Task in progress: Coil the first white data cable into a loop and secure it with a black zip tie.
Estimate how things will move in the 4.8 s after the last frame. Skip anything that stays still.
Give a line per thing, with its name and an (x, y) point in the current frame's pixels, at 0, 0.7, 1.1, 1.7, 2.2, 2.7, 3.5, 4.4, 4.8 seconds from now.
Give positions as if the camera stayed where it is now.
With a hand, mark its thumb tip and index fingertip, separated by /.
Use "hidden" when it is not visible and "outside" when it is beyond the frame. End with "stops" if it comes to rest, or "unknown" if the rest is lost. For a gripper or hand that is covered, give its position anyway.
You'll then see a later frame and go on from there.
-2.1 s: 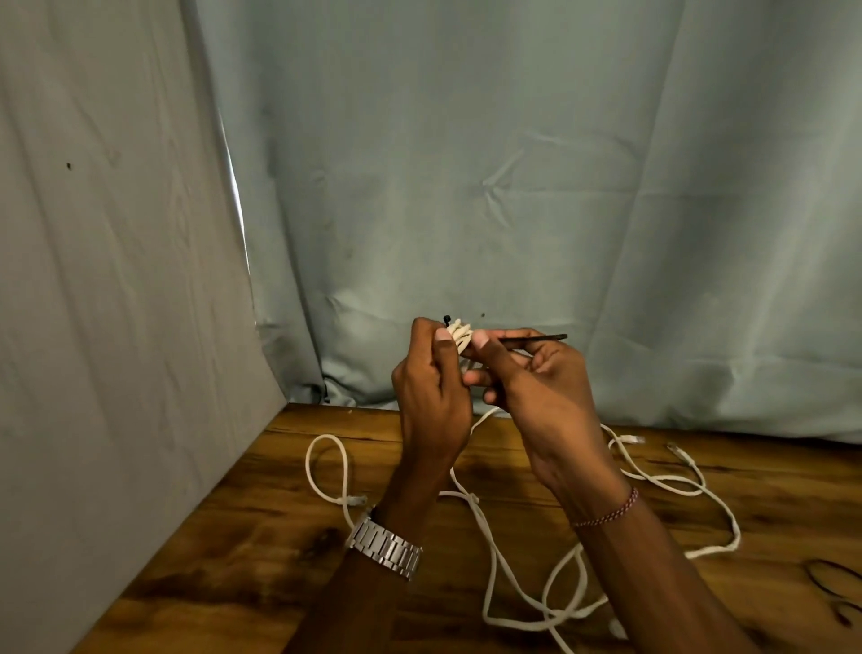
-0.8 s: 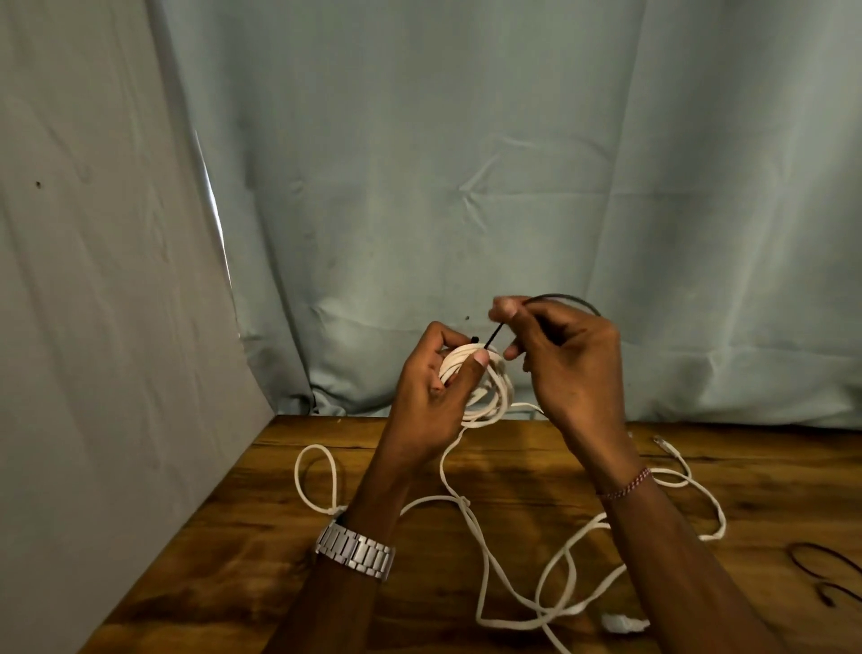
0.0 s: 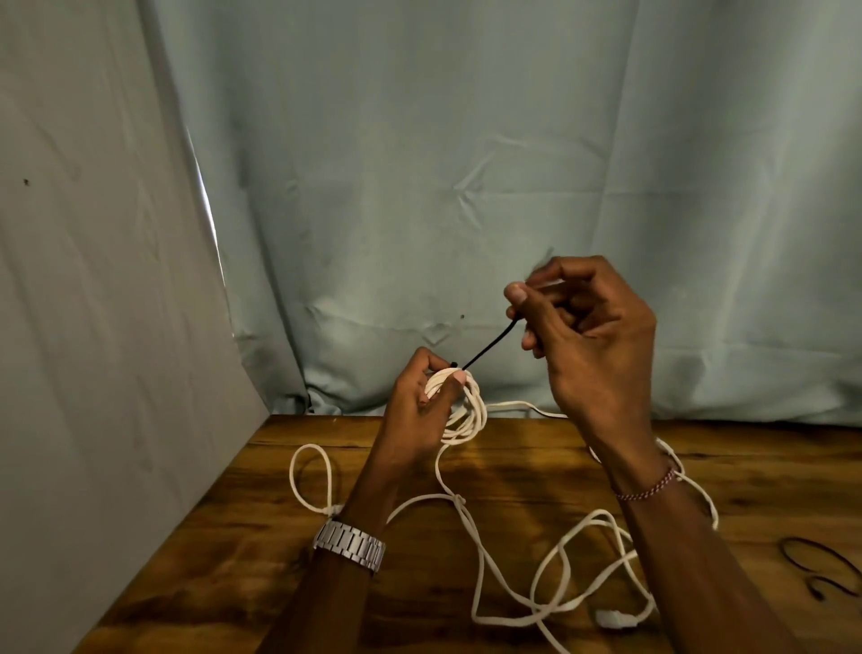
coiled white data cable: (458, 406) (469, 396) (477, 388) (480, 382) (477, 378) (490, 389) (492, 408) (496, 415) (499, 417)
black zip tie: (505, 332) (533, 316) (526, 346) (522, 388) (511, 403) (519, 415) (489, 388) (518, 332) (522, 324)
left hand: (463, 371)/(457, 377) (474, 361)/(465, 364) (457, 344)/(466, 358) (465, 331)/(472, 346) (460, 325)/(471, 337) (476, 335)/(483, 346) (481, 352)/(482, 366) (481, 361)/(485, 372) (484, 361)/(487, 372)
right hand: (515, 288)/(531, 274) (567, 262)/(575, 240) (539, 277)/(528, 260) (497, 319)/(496, 302) (496, 330)/(495, 313) (507, 343)/(494, 327) (490, 341)/(478, 361) (525, 313)/(521, 323) (498, 337)/(488, 354)

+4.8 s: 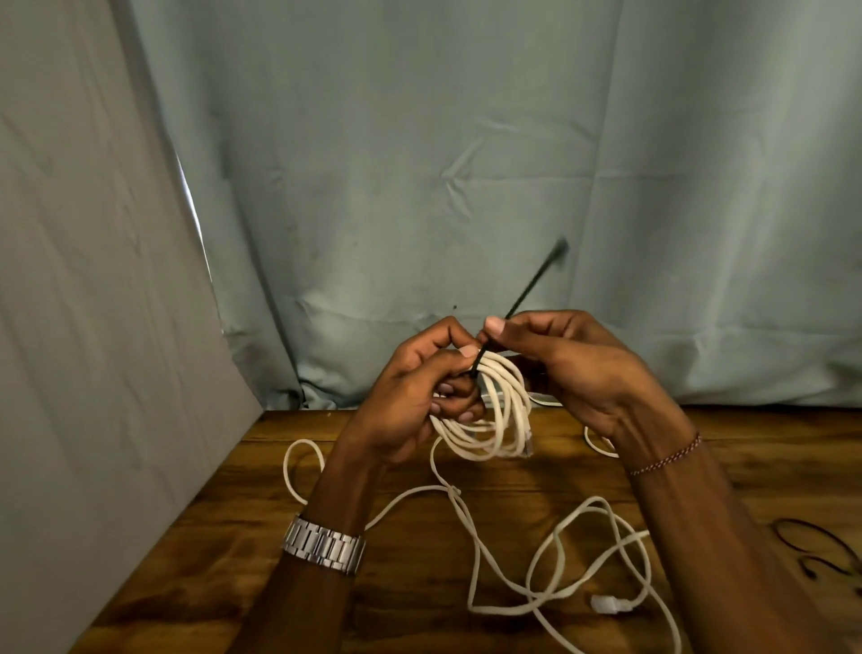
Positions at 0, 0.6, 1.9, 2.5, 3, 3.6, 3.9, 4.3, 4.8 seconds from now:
coiled white data cable: (490, 406) (496, 402) (488, 405) (504, 419) (498, 407) (470, 389) (466, 376) stops
black zip tie: (512, 312) (511, 302) (510, 308) (522, 303) (515, 310) (486, 324) (499, 363) (473, 394) (462, 389)
left hand: (474, 350)/(477, 361) (496, 365)/(491, 363) (499, 366)/(493, 356) (516, 381)/(509, 376) (492, 367)/(494, 373) (460, 349)/(466, 364) (447, 332)/(463, 345) (456, 348)/(460, 354) (454, 339)/(460, 349)
right hand: (487, 325)/(478, 343) (503, 298)/(505, 321) (517, 295)/(511, 312) (515, 314)/(521, 341) (520, 296)/(510, 317) (480, 316)/(476, 338) (475, 355)/(470, 366) (458, 365)/(438, 347) (470, 359)/(469, 317)

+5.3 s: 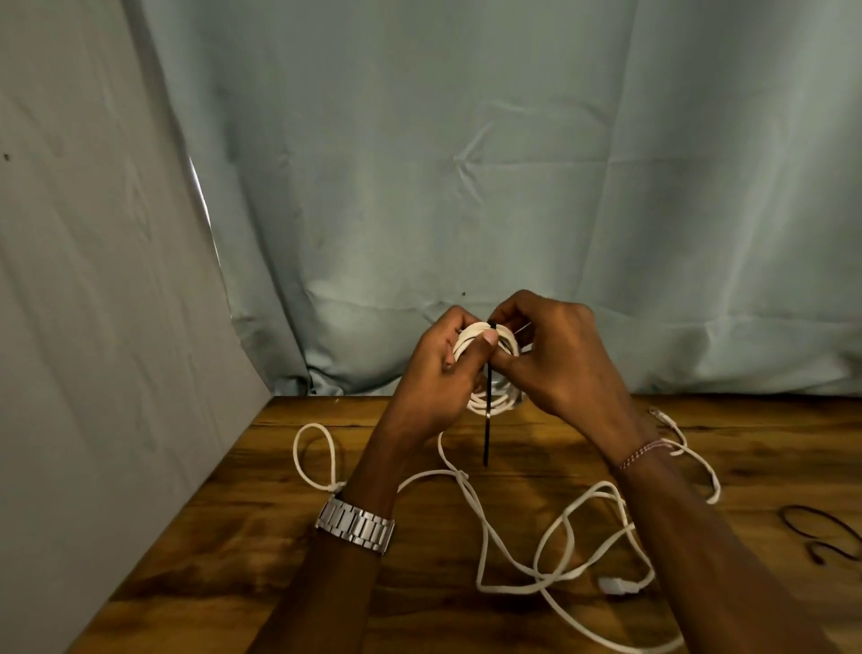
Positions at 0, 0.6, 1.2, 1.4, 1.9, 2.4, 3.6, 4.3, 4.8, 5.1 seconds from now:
coiled white data cable: (489, 368) (490, 374) (493, 364) (504, 361) (503, 362) (500, 367) (470, 345) (487, 356) (502, 369) (505, 369)
black zip tie: (489, 384) (483, 388) (497, 332) (490, 297) (534, 265) (527, 303) (475, 350) (481, 307) (493, 321) (489, 345)
left hand: (492, 330)/(488, 339) (493, 337)/(482, 337) (489, 325)/(482, 325) (497, 321)/(491, 322) (494, 323)/(491, 323) (495, 327)/(494, 330) (458, 302)/(472, 305) (478, 310)/(479, 319) (488, 324)/(492, 334) (485, 317)/(495, 333)
right hand: (485, 345)/(493, 320) (486, 348)/(477, 334) (491, 343)/(482, 294) (495, 339)/(484, 286) (516, 292)/(520, 269) (508, 293)/(508, 288) (475, 333)/(459, 318) (479, 321)/(515, 291) (488, 338)/(498, 313) (496, 338)/(505, 308)

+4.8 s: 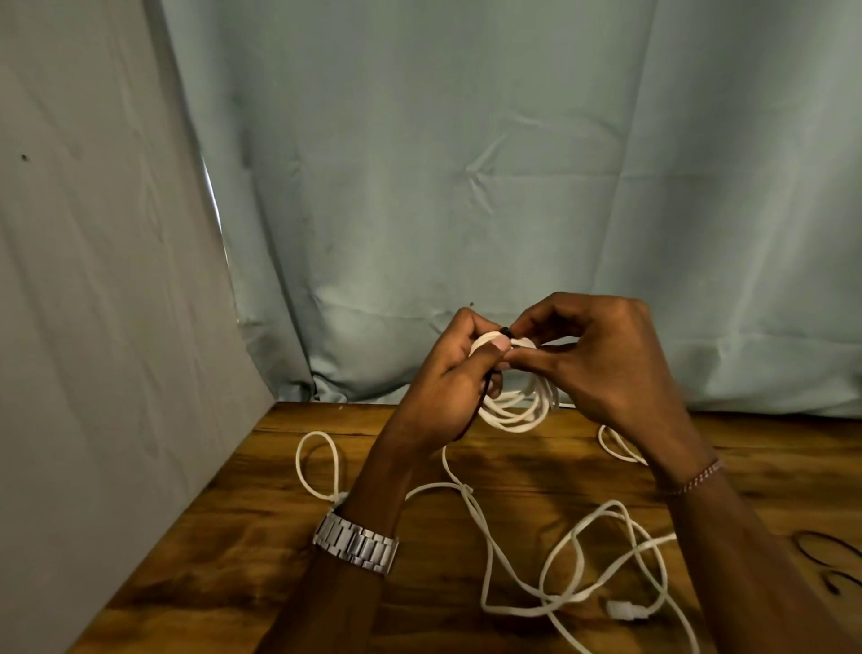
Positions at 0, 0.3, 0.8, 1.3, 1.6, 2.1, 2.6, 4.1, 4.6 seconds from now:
coiled white data cable: (513, 383) (516, 383) (515, 373) (515, 372) (523, 373) (503, 375) (518, 371) (495, 364) (491, 371)
black zip tie: (505, 334) (500, 359) (525, 336) (530, 302) (527, 300) (509, 328) (527, 338) (494, 325) (502, 336)
left hand: (499, 337)/(503, 347) (497, 330)/(506, 346) (511, 343)/(498, 339) (518, 331)/(521, 321) (519, 328)/(523, 330) (504, 335)/(501, 335) (523, 348)/(519, 337) (486, 328)/(486, 325) (491, 336)/(490, 333)
right hand: (500, 351)/(510, 326) (507, 352)/(517, 322) (518, 338)/(539, 328) (512, 333)/(532, 321) (507, 340)/(519, 317) (522, 322)/(519, 315) (531, 315)/(543, 349) (502, 324)/(491, 370) (499, 349)/(490, 383)

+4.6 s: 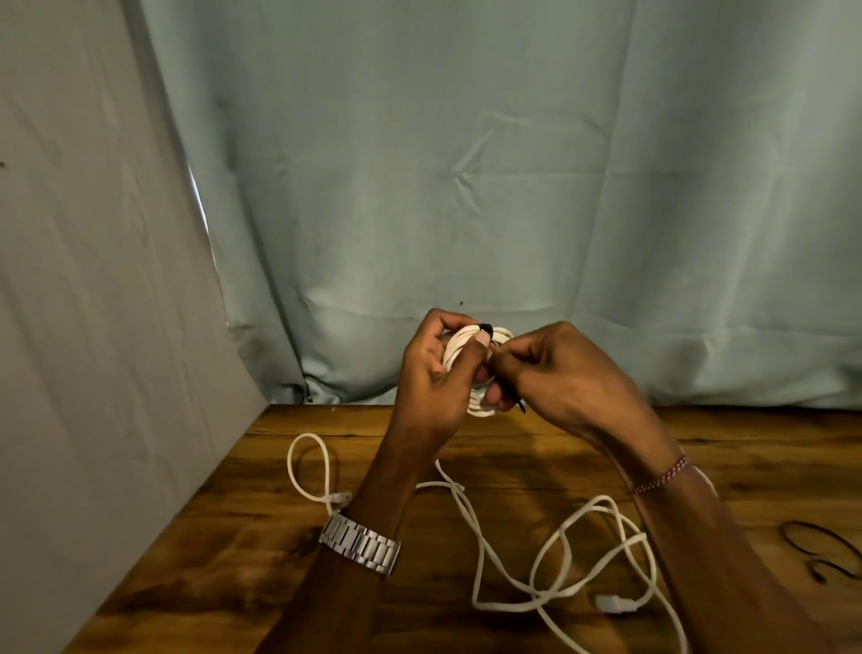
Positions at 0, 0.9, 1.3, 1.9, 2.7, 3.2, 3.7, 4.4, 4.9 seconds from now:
black zip tie: (488, 334) (482, 327) (489, 322) (474, 314) (491, 323) (493, 323) stops
left hand: (477, 335)/(476, 332) (472, 329)/(478, 324) (477, 331)/(487, 325) (462, 319)/(475, 314) (478, 327)/(483, 319) (482, 326)/(487, 320) (484, 323)/(487, 319) (489, 325)/(490, 318) (492, 328)/(492, 321)
right hand: (485, 348)/(477, 381) (477, 349)/(506, 308) (481, 338)/(487, 310) (502, 300)/(485, 291) (512, 318)/(500, 328) (514, 321)/(504, 337) (513, 321)/(511, 329) (515, 326)/(512, 345) (514, 321)/(505, 329)

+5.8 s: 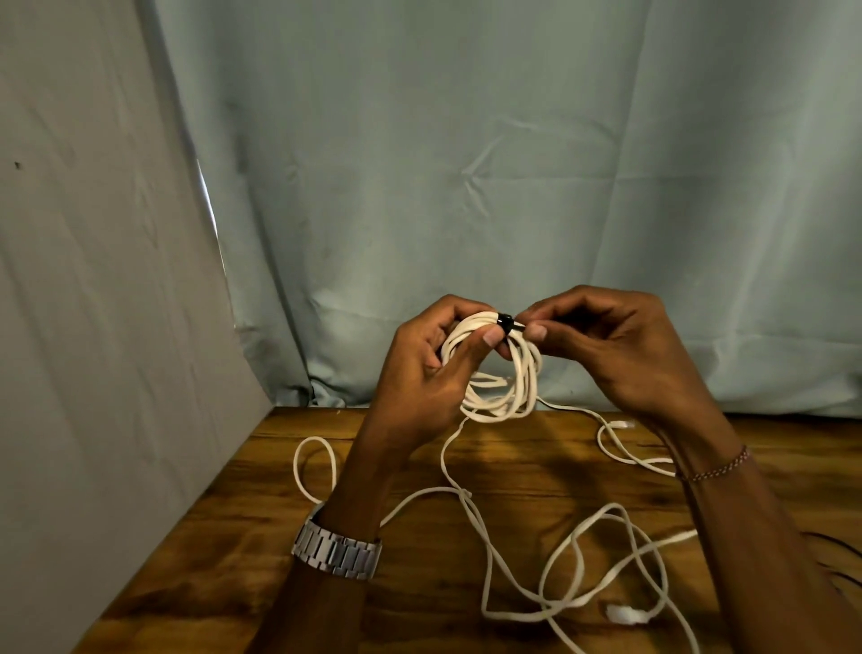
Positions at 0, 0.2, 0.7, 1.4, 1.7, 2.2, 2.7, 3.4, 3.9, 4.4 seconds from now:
coiled white data cable: (493, 367) (494, 368) (487, 370) (493, 374) (494, 377) (486, 373) (485, 373) (476, 349) (494, 348) (482, 345)
left hand: (495, 330)/(499, 322) (499, 332)/(502, 323) (501, 335)/(501, 328) (498, 338)/(501, 330) (503, 345)/(503, 333) (497, 338)/(497, 331) (497, 342)/(498, 329) (490, 334)/(482, 315) (505, 342)/(500, 308) (488, 332)/(486, 307)
right hand: (535, 333)/(525, 314) (533, 332)/(525, 322) (521, 334)/(518, 332) (533, 339)/(522, 321) (535, 344)/(516, 333) (519, 336)/(511, 336) (504, 350)/(501, 318) (495, 318)/(504, 328) (506, 327)/(516, 329) (498, 349)/(505, 349)

